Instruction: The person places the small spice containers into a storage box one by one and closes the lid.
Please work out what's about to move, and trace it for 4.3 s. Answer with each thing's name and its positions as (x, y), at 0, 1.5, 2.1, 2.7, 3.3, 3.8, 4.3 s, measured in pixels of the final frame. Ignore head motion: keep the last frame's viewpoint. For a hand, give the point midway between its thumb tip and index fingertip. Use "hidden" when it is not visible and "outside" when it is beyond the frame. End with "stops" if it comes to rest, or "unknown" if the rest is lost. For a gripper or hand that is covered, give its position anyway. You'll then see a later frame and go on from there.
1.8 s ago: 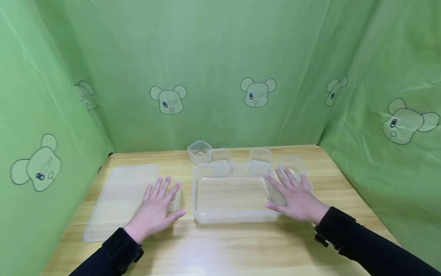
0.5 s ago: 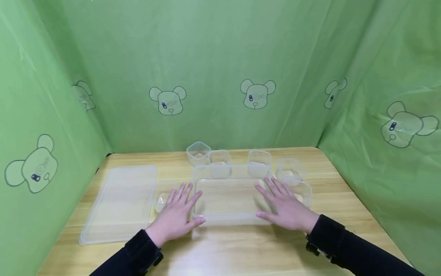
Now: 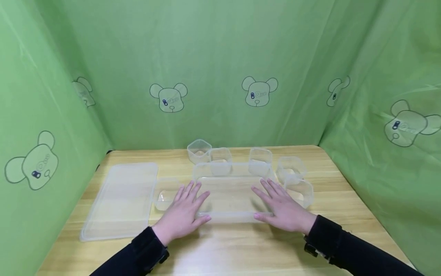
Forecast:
left hand: (220, 203) (218, 217) stops
right hand: (264, 199) (261, 203) (265, 211) (271, 214) (269, 212) (277, 198) (284, 190)

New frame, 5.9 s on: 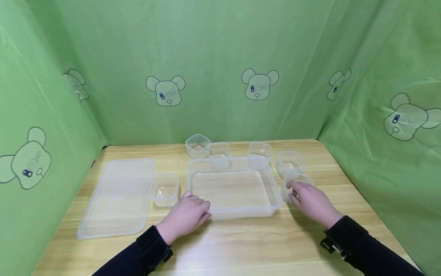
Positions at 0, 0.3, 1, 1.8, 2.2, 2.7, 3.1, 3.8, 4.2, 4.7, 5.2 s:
small clear plastic container: (297, 189) (297, 190) (296, 192) (297, 187) (296, 179) (290, 171) (284, 166) (270, 165) (263, 167) (259, 171) (258, 175)
right hand: (298, 190) (298, 192) (299, 189) (303, 181) (303, 176) (298, 170) (292, 166) (277, 165) (272, 166) (266, 172) (264, 177)

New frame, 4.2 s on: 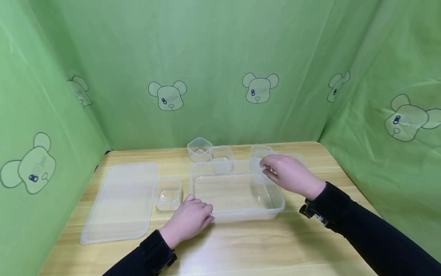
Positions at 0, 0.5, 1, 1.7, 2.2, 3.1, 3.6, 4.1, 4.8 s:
small clear plastic container: (265, 169) (261, 173) (259, 177) (259, 178) (258, 180) (257, 178) stops
right hand: (273, 169) (268, 175) (266, 179) (264, 181) (265, 184) (265, 184) (265, 183) (265, 184) (268, 179)

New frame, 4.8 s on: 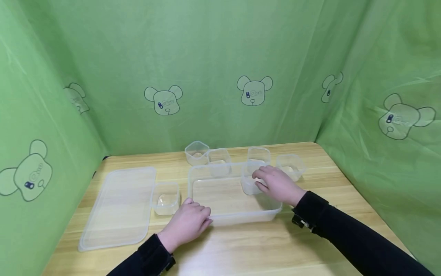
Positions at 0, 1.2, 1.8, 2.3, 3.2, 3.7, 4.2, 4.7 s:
right hand: (265, 180) (286, 167) (293, 168) (293, 171) (294, 172) (297, 166) (295, 163) (291, 164)

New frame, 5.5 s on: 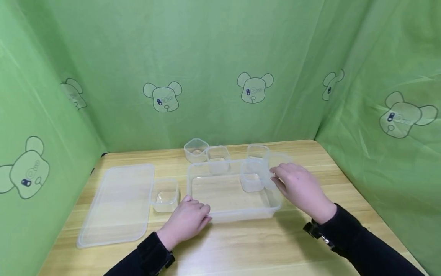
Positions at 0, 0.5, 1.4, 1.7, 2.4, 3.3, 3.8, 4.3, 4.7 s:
small clear plastic container: (277, 169) (270, 179) (262, 188) (261, 191) (261, 195) stops
right hand: (282, 175) (274, 183) (268, 194) (267, 197) (264, 200) (265, 206) (265, 206) (265, 205) (266, 202)

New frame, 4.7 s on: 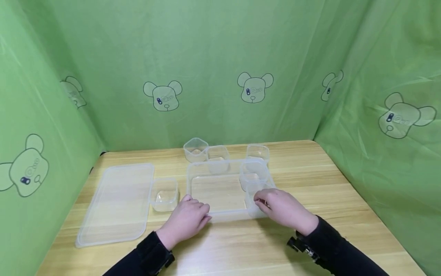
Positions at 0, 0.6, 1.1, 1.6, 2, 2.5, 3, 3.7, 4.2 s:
right hand: (265, 201) (267, 194) (271, 184) (275, 170) (275, 161) (274, 154) (269, 152) (271, 156) (270, 161)

